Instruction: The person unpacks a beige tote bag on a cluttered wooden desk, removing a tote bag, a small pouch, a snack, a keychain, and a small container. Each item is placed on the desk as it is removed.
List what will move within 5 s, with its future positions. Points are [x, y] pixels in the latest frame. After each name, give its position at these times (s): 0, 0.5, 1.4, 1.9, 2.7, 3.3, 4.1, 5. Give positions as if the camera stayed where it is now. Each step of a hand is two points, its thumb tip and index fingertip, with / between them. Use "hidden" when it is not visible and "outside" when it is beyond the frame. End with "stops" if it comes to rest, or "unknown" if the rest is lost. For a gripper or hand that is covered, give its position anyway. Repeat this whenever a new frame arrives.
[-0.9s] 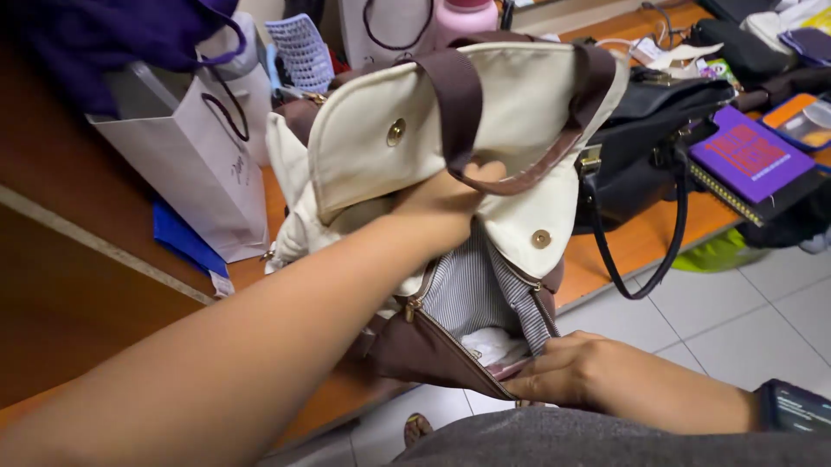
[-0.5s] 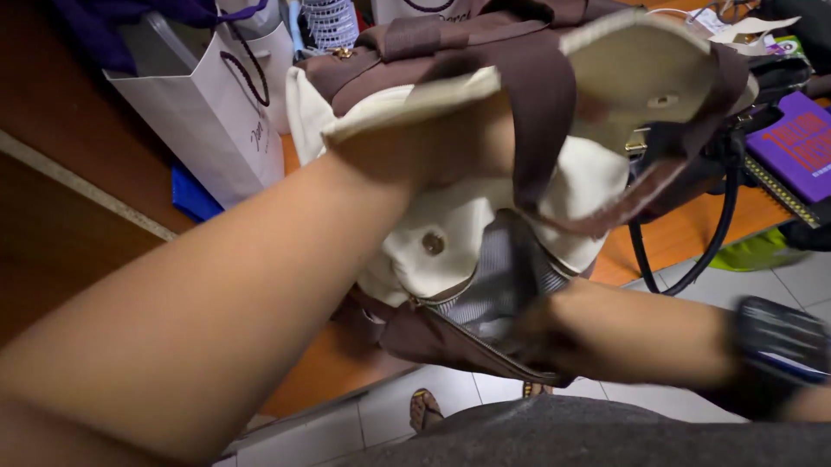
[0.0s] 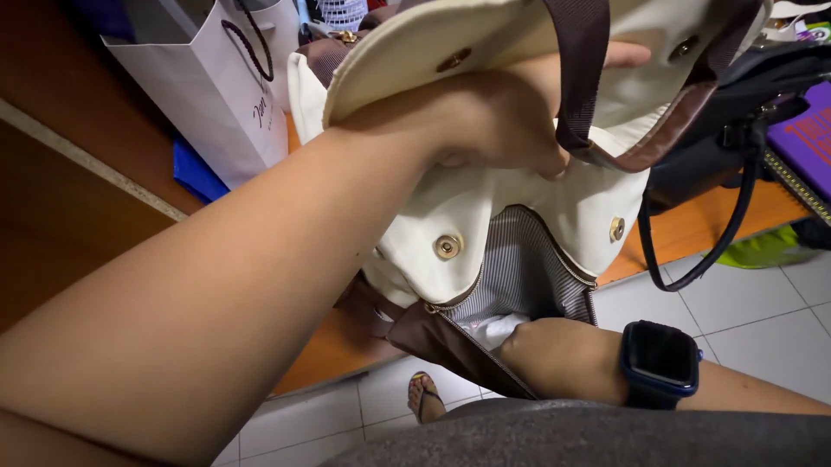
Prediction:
beige and brown tote bag: [493, 208] [490, 211] [451, 190] [426, 166] [426, 166] [426, 166] hidden [448, 188]
small clear plastic earphone case: [493, 332] [510, 301] [564, 200] [628, 190] outside outside [821, 167] outside
left hand: [551, 177]/[627, 52] [544, 172]/[655, 60] [511, 94]/[511, 86] [549, 212]/[575, 161] [540, 186]/[555, 102] [710, 80]/[739, 38] [814, 188]/[798, 148] [532, 223]/[488, 157]
right hand: [535, 370]/[521, 364] [515, 346]/[497, 340] [610, 187]/[555, 209] [671, 229]/[624, 154] outside outside outside [631, 184]/[616, 204]

